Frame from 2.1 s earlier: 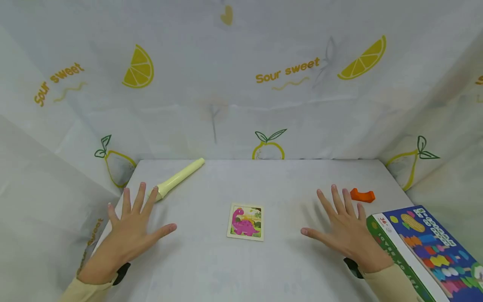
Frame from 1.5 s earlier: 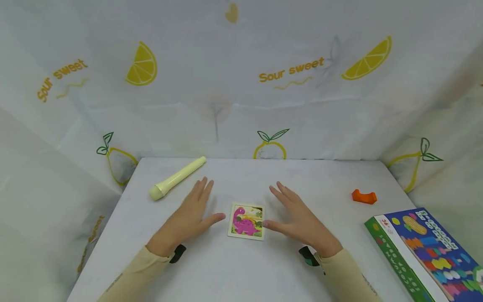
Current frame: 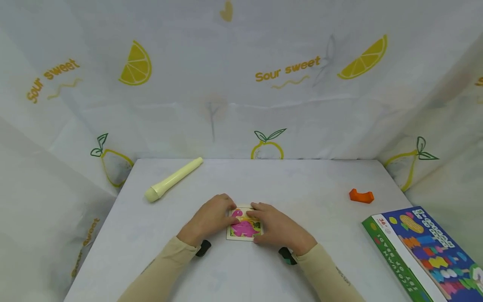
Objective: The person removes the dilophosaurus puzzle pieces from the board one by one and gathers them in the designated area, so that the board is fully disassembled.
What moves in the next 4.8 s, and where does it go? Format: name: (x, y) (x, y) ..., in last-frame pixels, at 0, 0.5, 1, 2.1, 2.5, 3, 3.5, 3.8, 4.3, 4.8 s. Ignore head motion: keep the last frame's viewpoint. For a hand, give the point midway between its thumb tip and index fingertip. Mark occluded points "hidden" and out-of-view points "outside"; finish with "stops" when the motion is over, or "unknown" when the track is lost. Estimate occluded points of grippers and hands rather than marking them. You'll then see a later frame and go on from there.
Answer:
puzzle piece with pink dinosaur head: (237, 213) (237, 213) (237, 213) (238, 213) (237, 212) (238, 213) (238, 212) (237, 213) (186, 211) (177, 215)
left hand: (242, 217) (242, 216) (243, 215) (245, 215) (243, 214) (244, 215) (245, 212) (243, 209) (194, 207) (183, 211)

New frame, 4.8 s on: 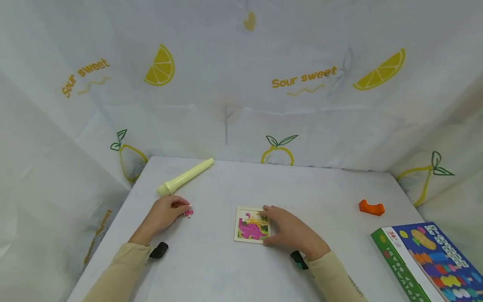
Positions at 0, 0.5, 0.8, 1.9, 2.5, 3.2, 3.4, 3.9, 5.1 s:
pale yellow puzzle piece with pink spot: (253, 215) (253, 215) (253, 215) (255, 214) (254, 213) (253, 213) (243, 210) (208, 203) (207, 205)
left hand: (194, 208) (213, 209) (252, 214) (261, 218) (261, 216) (257, 211) (246, 207) (212, 201) (213, 202)

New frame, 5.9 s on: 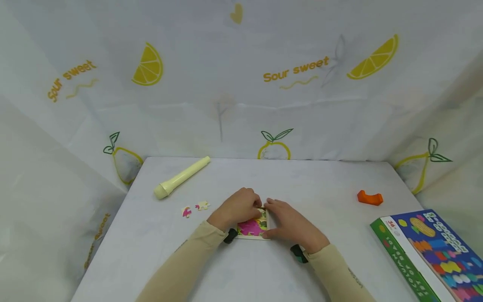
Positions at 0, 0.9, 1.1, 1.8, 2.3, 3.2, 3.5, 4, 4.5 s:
puzzle piece with dark tree corner: (262, 211) (261, 212) (260, 211) (255, 207) (216, 202) hidden hidden (215, 202) (215, 202)
left hand: (266, 211) (268, 212) (268, 210) (260, 204) (222, 198) (238, 212) (245, 221) stops
right hand: (270, 220) (270, 221) (270, 220) (270, 221) (270, 222) (260, 230) stops

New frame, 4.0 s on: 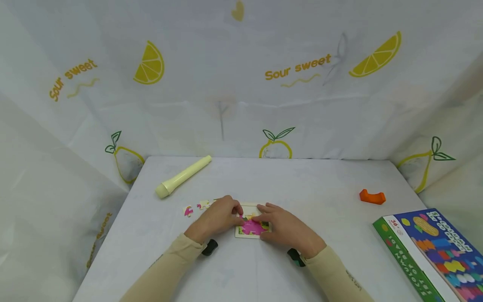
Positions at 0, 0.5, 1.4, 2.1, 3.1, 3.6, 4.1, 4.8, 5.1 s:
pink and green dinosaur neck puzzle piece: (244, 219) (245, 219) (246, 218) (202, 221) (190, 225) stops
left hand: (248, 221) (248, 220) (249, 217) (204, 220) (195, 221) (253, 217) (261, 220) (262, 219) (262, 216)

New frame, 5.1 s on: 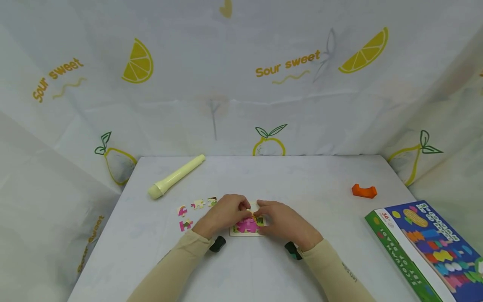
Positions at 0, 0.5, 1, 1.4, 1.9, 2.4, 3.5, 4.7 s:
pink and orange dinosaur back puzzle piece: (250, 216) (246, 216) (207, 218) (201, 222) (198, 222) hidden (200, 222) (200, 222)
left hand: (256, 214) (251, 209) (213, 212) (206, 215) (204, 213) (243, 210) (263, 219) (262, 214)

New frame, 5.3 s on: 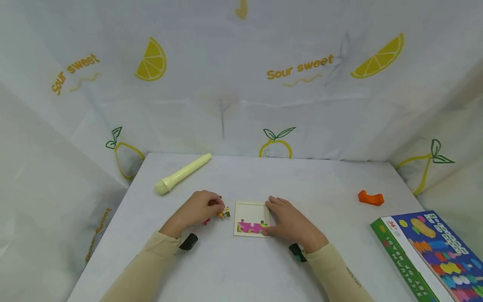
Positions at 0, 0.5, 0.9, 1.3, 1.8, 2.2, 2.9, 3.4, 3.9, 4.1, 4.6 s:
left hand: (229, 210) (221, 213) (222, 213) (223, 213) (223, 212) (235, 216) (248, 225) stops
right hand: (271, 219) (271, 219) (271, 219) (271, 219) (270, 219) (264, 230) stops

